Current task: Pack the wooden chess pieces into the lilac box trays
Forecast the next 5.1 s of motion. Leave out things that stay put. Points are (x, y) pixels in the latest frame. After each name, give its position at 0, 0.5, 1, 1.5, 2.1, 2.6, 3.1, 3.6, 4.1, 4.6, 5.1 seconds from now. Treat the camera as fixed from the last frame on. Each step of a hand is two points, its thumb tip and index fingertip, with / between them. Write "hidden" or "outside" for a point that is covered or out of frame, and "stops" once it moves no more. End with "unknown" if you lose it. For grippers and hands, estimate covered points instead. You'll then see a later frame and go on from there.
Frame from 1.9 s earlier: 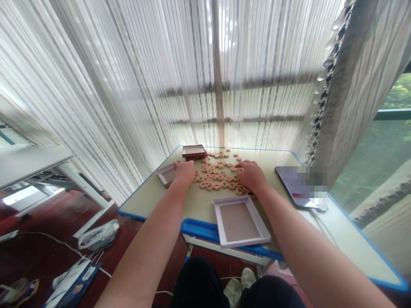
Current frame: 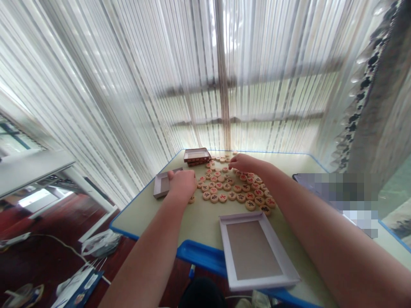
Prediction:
left hand: (195, 180)/(194, 182) (197, 189)/(196, 186) (195, 183)/(194, 185) (189, 182)/(194, 179) (189, 178)/(194, 177) (218, 181)/(222, 177) (223, 179)/(218, 182) (224, 179)/(221, 177) (222, 174)/(224, 172) (219, 176)/(217, 173) (210, 169)/(208, 169)
right hand: (230, 167)/(230, 169) (235, 167)/(236, 168) (218, 171)/(215, 170) (218, 171)/(217, 170) (217, 171)/(215, 169) (227, 170)/(220, 170) (248, 155)/(243, 152) (250, 158)/(250, 158) (243, 163)/(244, 162) (244, 159)/(243, 160) (222, 167)/(221, 164)

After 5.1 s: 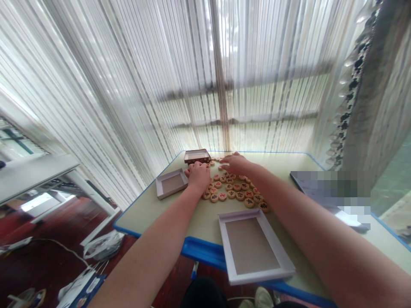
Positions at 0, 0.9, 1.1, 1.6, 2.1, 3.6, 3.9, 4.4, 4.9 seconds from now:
large lilac box tray: (252, 245) (252, 245) (252, 245) (252, 245) (250, 225) stops
round wooden chess piece: hidden (235, 168) (250, 186) (231, 227) (237, 217) (230, 206) stops
left hand: (209, 169)/(208, 168) (215, 178)/(209, 186) (219, 174)/(211, 183) (216, 171)/(210, 181) (230, 187)/(229, 189) (224, 195)/(223, 200) (223, 192)/(219, 197) (220, 188)/(216, 194) (219, 187)/(219, 191)
right hand: (221, 167)/(220, 163) (236, 167)/(238, 165) (247, 189)/(254, 188) (234, 225)/(233, 219) (242, 216)/(239, 214) (232, 207)/(230, 202) (252, 182)/(246, 179) (258, 188)/(258, 186) (253, 180)/(253, 178)

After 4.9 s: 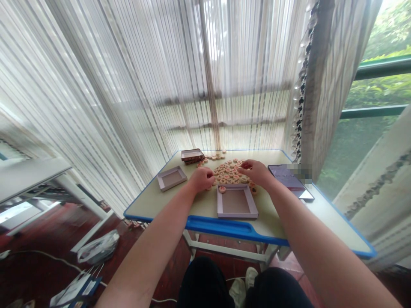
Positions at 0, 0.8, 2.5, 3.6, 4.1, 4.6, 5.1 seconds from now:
round wooden chess piece: (240, 169) (229, 185) (222, 187) stops
left hand: (213, 178)/(212, 181) (214, 180)/(215, 183) (211, 167)/(207, 161) (214, 169)/(212, 172) (210, 170)/(210, 166) (218, 169)/(216, 166) (221, 170)/(218, 170)
right hand: (238, 171)/(239, 169) (232, 191)/(230, 189) (232, 185)/(224, 185) (237, 173)/(231, 174) (240, 168)/(235, 170) (230, 172)/(228, 170) (226, 175)/(226, 170)

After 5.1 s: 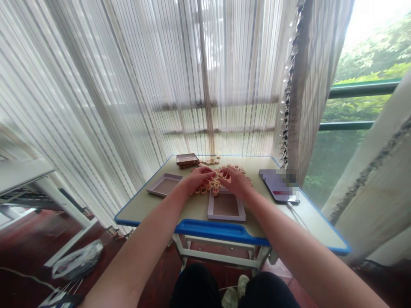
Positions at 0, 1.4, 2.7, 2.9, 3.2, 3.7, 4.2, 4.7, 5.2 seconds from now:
round wooden chess piece: hidden (228, 181) (231, 200) (232, 197) (230, 197) (229, 199) (226, 199) (219, 196) (218, 199)
left hand: (215, 174)/(213, 174) (212, 179)/(207, 182) (208, 186)/(209, 188) (206, 184)/(208, 187) (208, 185)/(208, 187) (208, 185)/(207, 187) (210, 186)/(209, 189) (212, 183)/(209, 189) (211, 187)/(209, 189)
right hand: (220, 179)/(220, 174) (228, 182)/(230, 182) (230, 199)/(230, 199) (232, 193)/(228, 192) (233, 201)/(229, 197) (231, 203)/(230, 199) (226, 201)/(227, 199) (222, 198)/(223, 194) (219, 198)/(221, 198)

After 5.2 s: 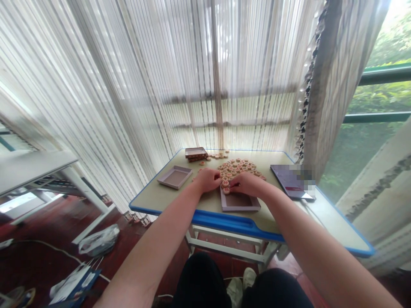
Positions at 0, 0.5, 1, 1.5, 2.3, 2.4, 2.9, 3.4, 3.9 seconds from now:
right hand: (228, 190)/(230, 191) (231, 185)/(231, 186) (228, 185)/(227, 184) (258, 161)/(257, 155) (239, 172)/(239, 171) (238, 172)/(238, 172) (240, 168)/(239, 164) (239, 162)/(237, 159) (238, 170)/(237, 167)

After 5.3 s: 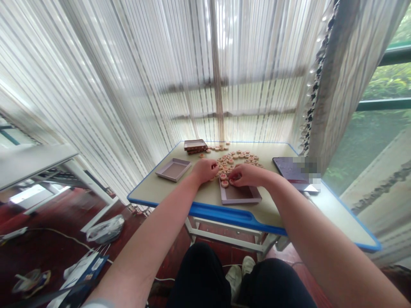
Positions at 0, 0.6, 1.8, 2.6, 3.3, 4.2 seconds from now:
round wooden chess piece: hidden hidden hidden hidden (241, 166) (235, 182)
right hand: (235, 183)/(230, 182) (230, 182)/(227, 178) (232, 168)/(227, 166) (241, 161)/(239, 162) (240, 164)/(243, 163) (237, 185)/(236, 182)

